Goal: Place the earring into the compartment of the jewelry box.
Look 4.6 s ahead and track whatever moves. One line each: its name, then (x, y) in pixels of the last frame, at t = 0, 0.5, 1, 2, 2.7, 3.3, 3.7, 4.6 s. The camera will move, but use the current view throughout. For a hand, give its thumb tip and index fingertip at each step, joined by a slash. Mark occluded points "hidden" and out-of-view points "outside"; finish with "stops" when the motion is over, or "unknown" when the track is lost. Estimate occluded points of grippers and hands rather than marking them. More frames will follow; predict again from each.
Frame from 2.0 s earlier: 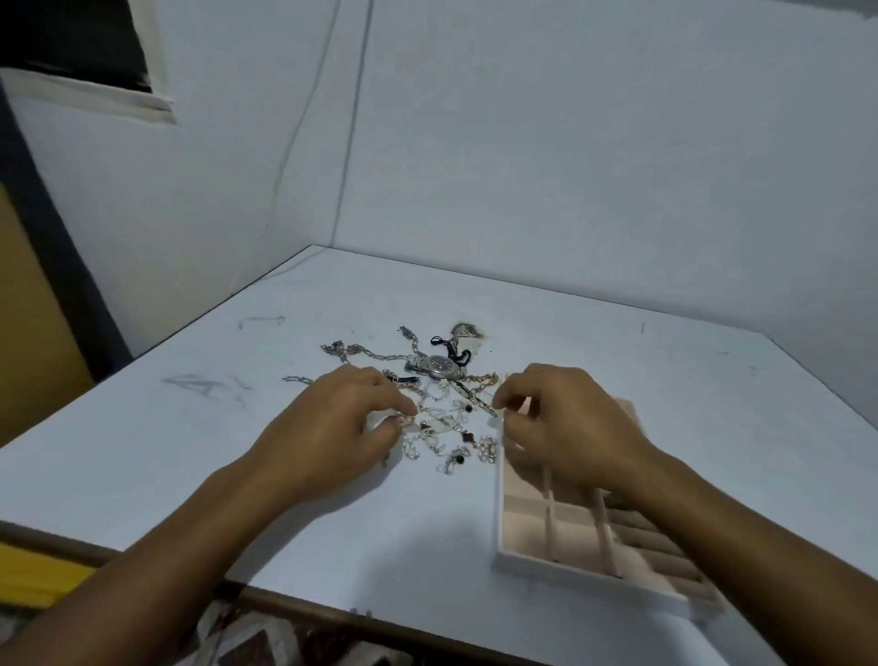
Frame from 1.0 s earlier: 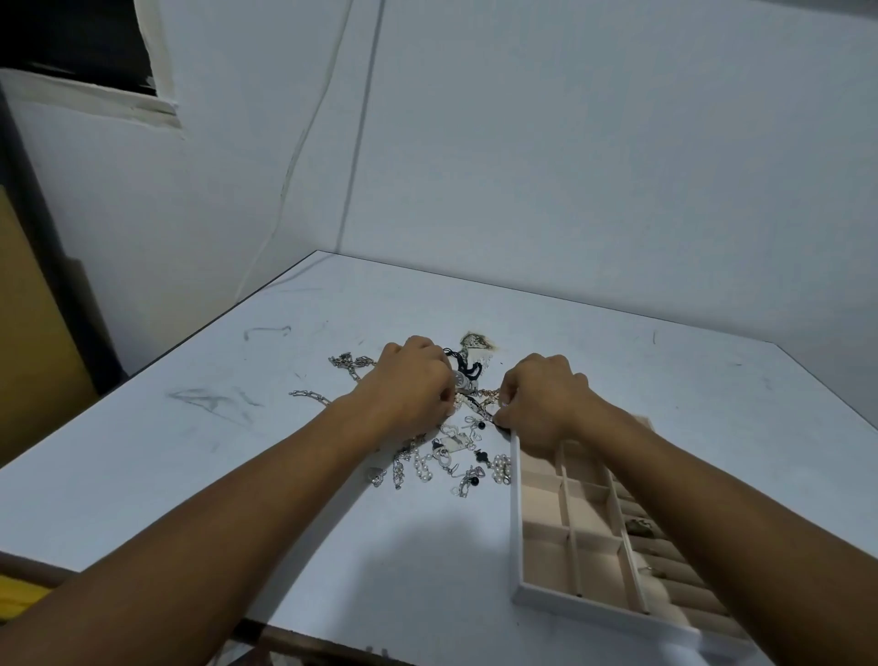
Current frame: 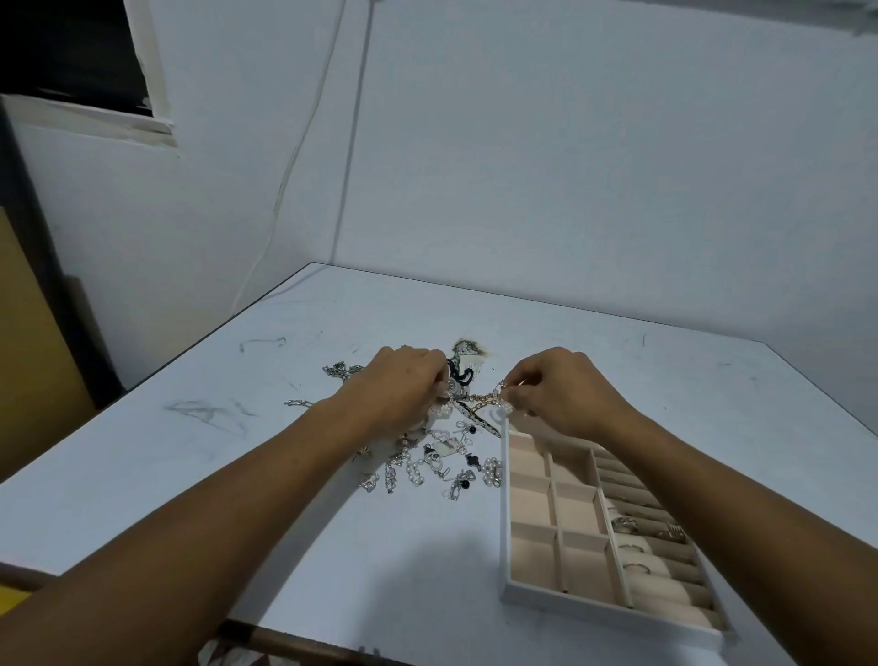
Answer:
small gold dangling earring: (503, 401) (562, 439) (567, 467) stops
small gold dangling earring: (442, 408) (478, 408) (517, 438) (576, 459) (586, 471) (575, 472) stops
silver wing-shaped earring: hidden hidden hidden (382, 422) (382, 422) (382, 422) (377, 418) (421, 415)
left hand: (441, 378)/(437, 384) (470, 388)/(477, 394) (504, 419)/(512, 422) (560, 430)/(575, 441) (573, 452)/(579, 457) (377, 405)/(383, 408) (364, 425)/(343, 425) (368, 427)/(356, 445)
right hand: (504, 389)/(502, 396) (564, 420)/(559, 426) (573, 452)/(569, 461) (629, 437)/(617, 439) (621, 449)/(615, 457) (466, 419)/(453, 400) (375, 412)/(367, 402) (411, 387)/(413, 395)

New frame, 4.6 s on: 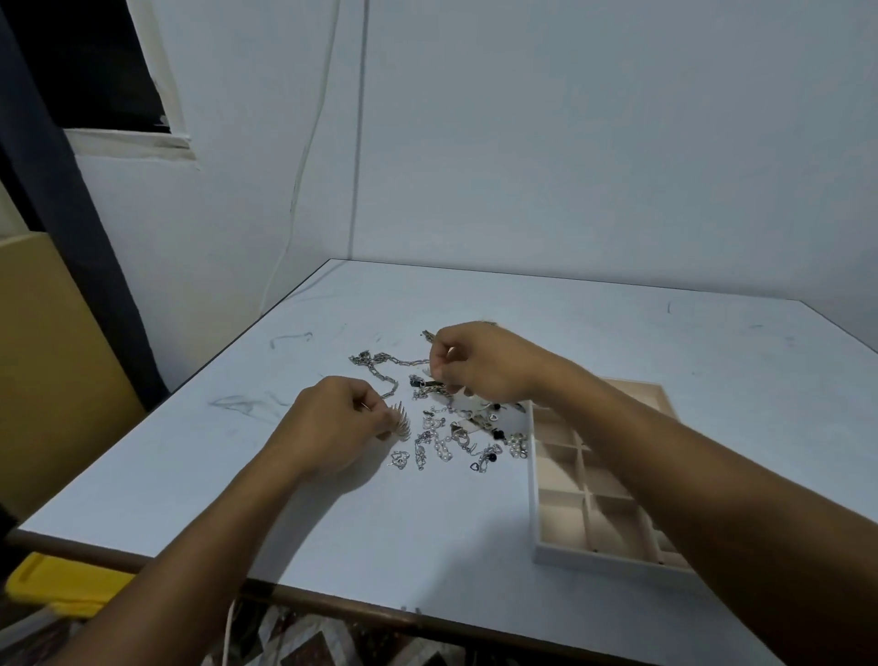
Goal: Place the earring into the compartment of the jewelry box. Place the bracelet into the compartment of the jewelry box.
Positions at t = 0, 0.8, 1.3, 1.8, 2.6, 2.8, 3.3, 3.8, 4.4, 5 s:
silver wing-shaped earring: (444, 394) (622, 460) (602, 480) stops
silver wing-shaped earring: (398, 420) (572, 419) (570, 427) (581, 430) (608, 477) (612, 479) (600, 477) stops
gold link chain bracelet: (522, 378) (522, 378) (522, 378) (522, 378) (522, 378) (522, 378) (522, 378) (497, 378) (511, 356) (530, 342)
left hand: (395, 409)/(385, 426) (563, 405)/(547, 420) (563, 414)/(546, 426) (576, 423)/(561, 434) (603, 442)/(599, 452) (609, 447)/(602, 444) (515, 393)/(523, 396) (450, 369)/(458, 372) (469, 324)/(486, 330) (497, 309)/(543, 345)
right hand: (433, 368)/(436, 375) (632, 453)/(628, 448) (606, 460)/(595, 469) (612, 454)/(603, 463) (630, 427)/(622, 434) (627, 421)/(618, 431) (543, 373)/(532, 378) (518, 370)/(501, 372) (520, 320)/(517, 320) (547, 270)/(531, 273)

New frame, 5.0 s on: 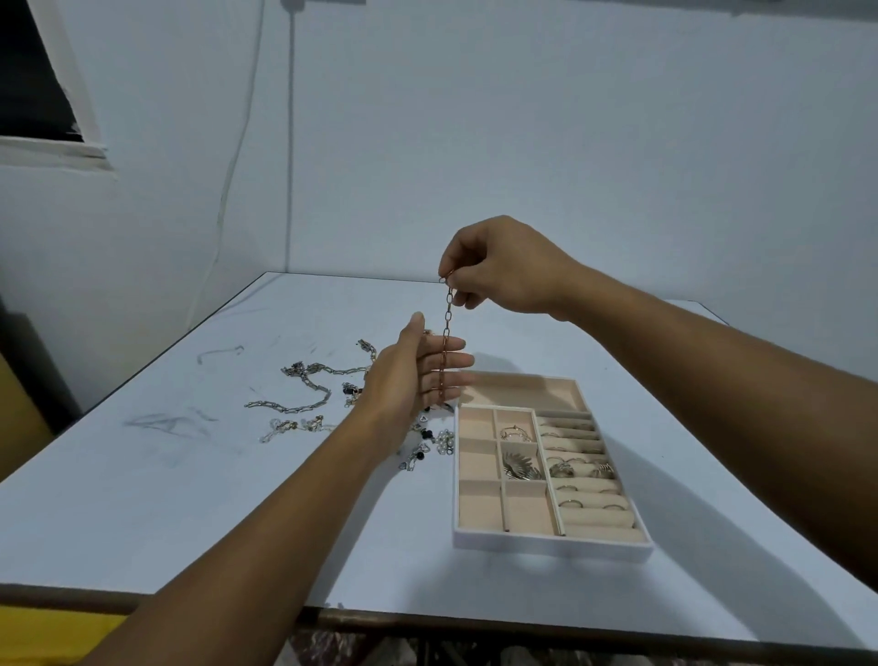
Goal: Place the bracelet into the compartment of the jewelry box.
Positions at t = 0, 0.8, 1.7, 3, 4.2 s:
gold link chain bracelet: (446, 343) (457, 348) (469, 411) (478, 462) hidden
left hand: (418, 315)/(462, 347) (456, 346)/(475, 355) (471, 379)/(494, 388) (471, 411)/(478, 409) (371, 395)/(381, 391)
right hand: (460, 277)/(446, 280) (477, 293)/(478, 293) (485, 420)/(476, 418) (487, 432)/(477, 433) (417, 451)/(416, 457)

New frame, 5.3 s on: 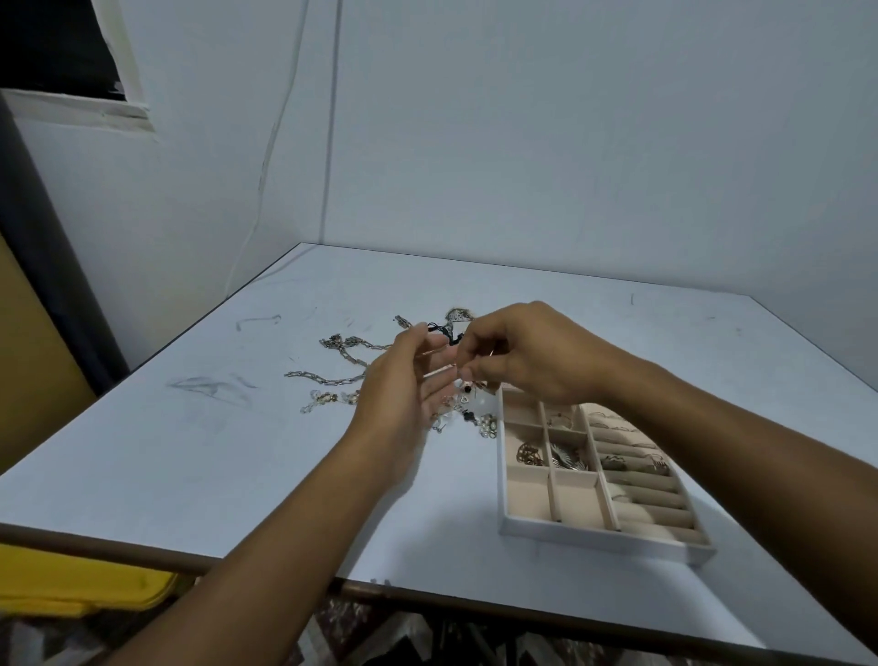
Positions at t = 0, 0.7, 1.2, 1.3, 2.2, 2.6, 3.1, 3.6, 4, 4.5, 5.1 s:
silver heart-charm chain with black bead: (464, 384) (493, 394) (533, 398) (539, 399) (558, 407) (572, 428) (586, 458) (567, 481) (579, 492) (580, 499) (580, 499)
left hand: (428, 330)/(453, 344) (450, 345)/(497, 367) (502, 348)/(542, 385) (510, 348)/(549, 387) (528, 348)/(573, 379) (548, 372)/(586, 417) (584, 406)/(601, 452) (577, 435)/(574, 462) (590, 438)/(593, 449) (579, 424)/(595, 428) (551, 470)/(581, 393)
right hand: (461, 369)/(462, 369) (478, 345)/(480, 347) (530, 354)/(523, 354) (538, 356)/(523, 355) (556, 353)/(554, 365) (588, 379)/(589, 384) (614, 412)/(615, 420) (600, 459)/(596, 459) (616, 495)/(614, 495) (618, 481)/(619, 484) (625, 450)/(612, 451)

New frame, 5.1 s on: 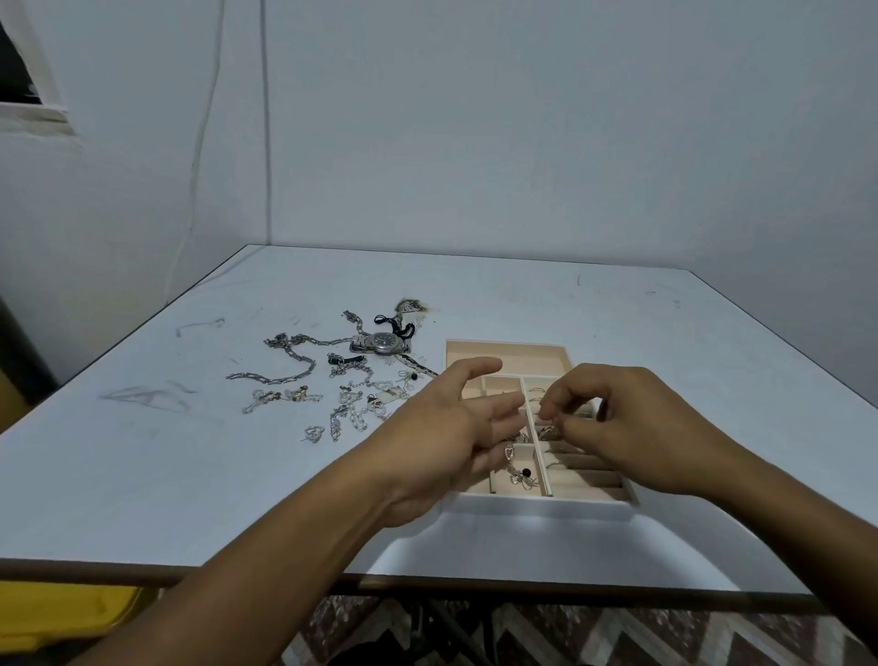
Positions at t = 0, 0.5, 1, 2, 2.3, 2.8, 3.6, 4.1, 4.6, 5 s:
silver heart earring: hidden hidden (373, 408) (374, 420) (378, 396) (399, 382) (453, 439) (466, 478) stops
left hand: (484, 445)/(511, 369) (483, 399)/(491, 378) (306, 370)/(321, 371) (346, 387)/(358, 374) (345, 378)/(356, 368) (367, 350)/(396, 358) (432, 389)/(452, 410) (415, 407)/(429, 412) (374, 383)/(382, 382) (383, 378)/(392, 374)
right hand: (555, 419)/(541, 421) (541, 414)/(523, 418) (440, 401)/(423, 405) (394, 411)/(396, 414) (390, 387)/(393, 389) (410, 370)/(397, 372) (467, 424)/(458, 427) (479, 453)/(470, 452) (420, 412)/(428, 400) (422, 415)/(429, 405)

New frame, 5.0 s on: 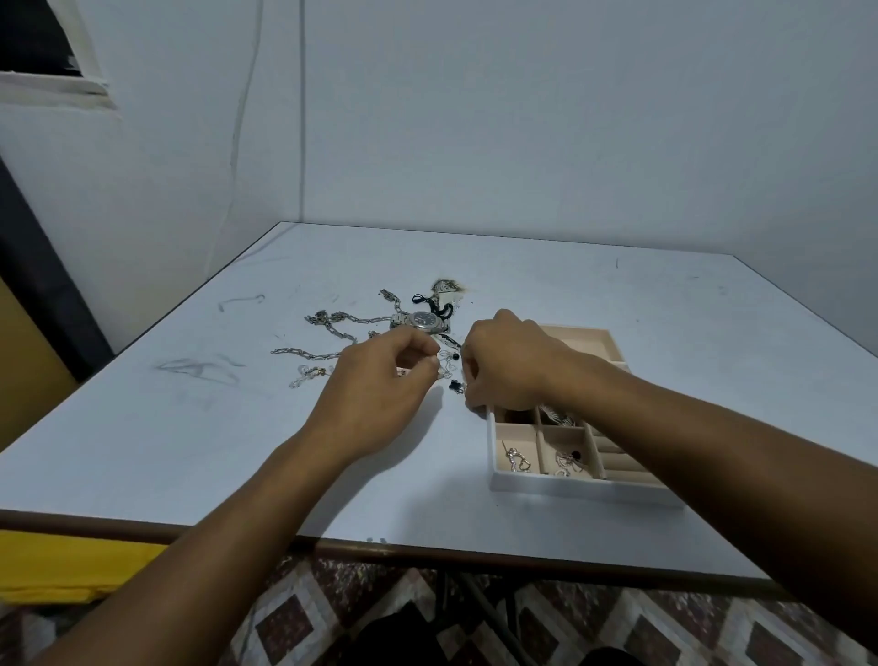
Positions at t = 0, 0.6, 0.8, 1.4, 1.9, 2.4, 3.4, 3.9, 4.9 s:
beaded bracelet with black clover charm: (464, 389) (482, 365) (484, 359) (498, 340) (524, 333) (525, 345) (512, 333) (506, 374) hidden
left hand: (433, 356)/(442, 352) (445, 318)/(457, 320) (444, 313)/(460, 319) (469, 294)/(508, 317) (496, 295)/(542, 328) (504, 301)/(545, 342) (499, 286)/(522, 338) (486, 280)/(501, 326) (367, 321)/(375, 339)
right hand: (467, 395)/(474, 385) (483, 328)/(493, 331) (487, 310)/(499, 318) (498, 287)/(504, 296) (525, 280)/(527, 285) (527, 295)/(526, 299) (521, 293)/(523, 297) (518, 306)/(516, 310) (396, 391)/(415, 393)

